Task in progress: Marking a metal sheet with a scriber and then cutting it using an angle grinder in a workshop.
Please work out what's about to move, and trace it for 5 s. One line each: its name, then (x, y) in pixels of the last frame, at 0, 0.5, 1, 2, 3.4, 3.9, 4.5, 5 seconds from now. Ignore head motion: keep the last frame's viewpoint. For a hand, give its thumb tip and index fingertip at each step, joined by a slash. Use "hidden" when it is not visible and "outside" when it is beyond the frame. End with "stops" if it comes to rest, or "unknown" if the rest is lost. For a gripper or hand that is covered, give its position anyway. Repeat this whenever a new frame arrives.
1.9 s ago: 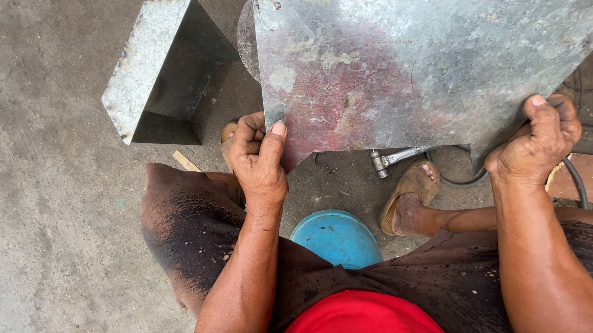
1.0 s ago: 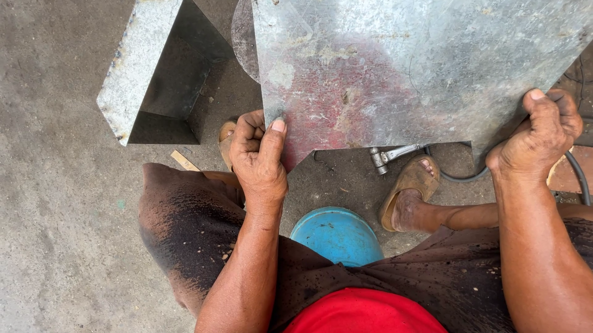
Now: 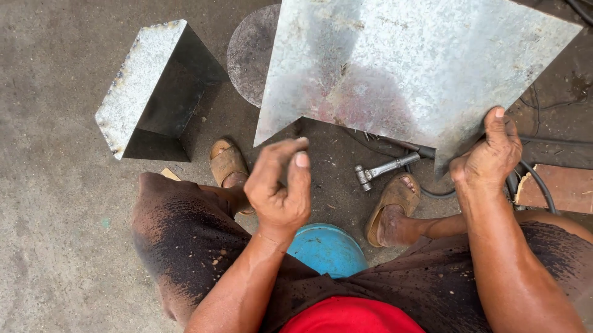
flat notched galvanized metal sheet: (403, 65) (420, 44) (418, 50) (324, 49) outside outside hidden hidden
pen-shaped metal scriber: hidden (482, 143) (535, 123) (437, 67) outside outside hidden hidden
left hand: (301, 157)/(306, 147) (331, 91)/(344, 83) (308, 31)/(279, 58) (279, 50)/(262, 42) unknown
right hand: (497, 107)/(490, 114) (508, 132)/(485, 132) (541, 123)/(527, 122) (435, 80)/(429, 82) outside outside outside outside

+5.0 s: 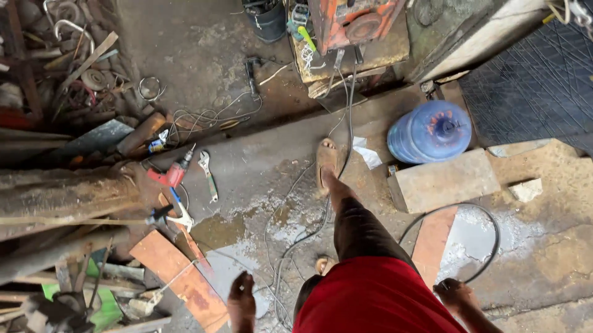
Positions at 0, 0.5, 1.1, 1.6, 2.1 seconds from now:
left hand: (249, 275)/(246, 269) (207, 154)/(208, 157) (145, 44)/(148, 48) outside outside
right hand: (436, 288)/(437, 287) (392, 65)/(392, 70) (290, 43)/(292, 41) outside outside

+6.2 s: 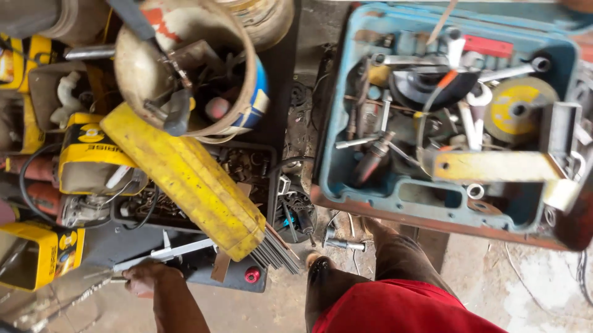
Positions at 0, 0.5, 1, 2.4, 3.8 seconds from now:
pen-shaped metal scriber: (117, 279) (231, 301) (332, 319) outside outside

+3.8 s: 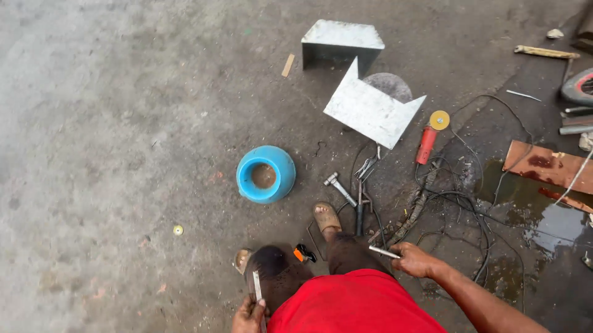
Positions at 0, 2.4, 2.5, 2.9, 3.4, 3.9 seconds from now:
pen-shaped metal scriber: (385, 253) (340, 201) (372, 189) (377, 163) (341, 149) (385, 168)
short steel ruler: (258, 294) hidden (303, 96) (365, 132) (342, 134) (386, 159)
right hand: (393, 264)/(392, 261) (335, 201)/(320, 200) (373, 185)/(356, 178) (369, 159)/(371, 156) (336, 151)/(339, 150) (379, 163)/(379, 164)

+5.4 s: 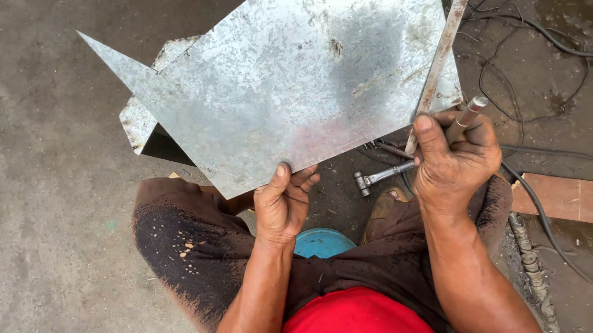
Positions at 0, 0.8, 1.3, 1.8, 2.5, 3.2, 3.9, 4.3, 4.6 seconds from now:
flat notched galvanized metal sheet: (296, 88) (283, 96) (279, 91) (278, 81) (281, 85) (291, 64) stops
pen-shaped metal scriber: (465, 120) (382, 90) (351, 87) (344, 82) (352, 86) (354, 102) stops
short steel ruler: (437, 69) (367, 78) (343, 82) (338, 79) (342, 80) (343, 93) stops
left hand: (284, 169)/(290, 171) (292, 145)/(295, 150) (285, 121)/(289, 129) (309, 68)/(295, 57) (318, 68)/(317, 57) (320, 62)/(323, 56) (327, 68)/(332, 64) stops
right hand: (423, 118)/(442, 125) (366, 98)/(380, 97) (344, 93)/(353, 93) (336, 91)/(343, 89) (345, 92)/(352, 99) (345, 107)/(350, 103) stops

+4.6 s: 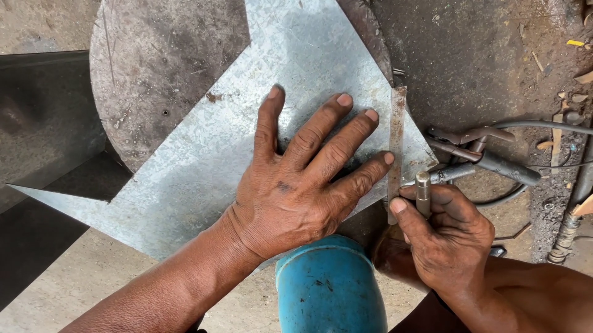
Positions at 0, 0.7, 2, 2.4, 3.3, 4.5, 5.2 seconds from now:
left hand: (374, 177)/(387, 156) (366, 176)/(385, 156) (367, 170)/(398, 135) stops

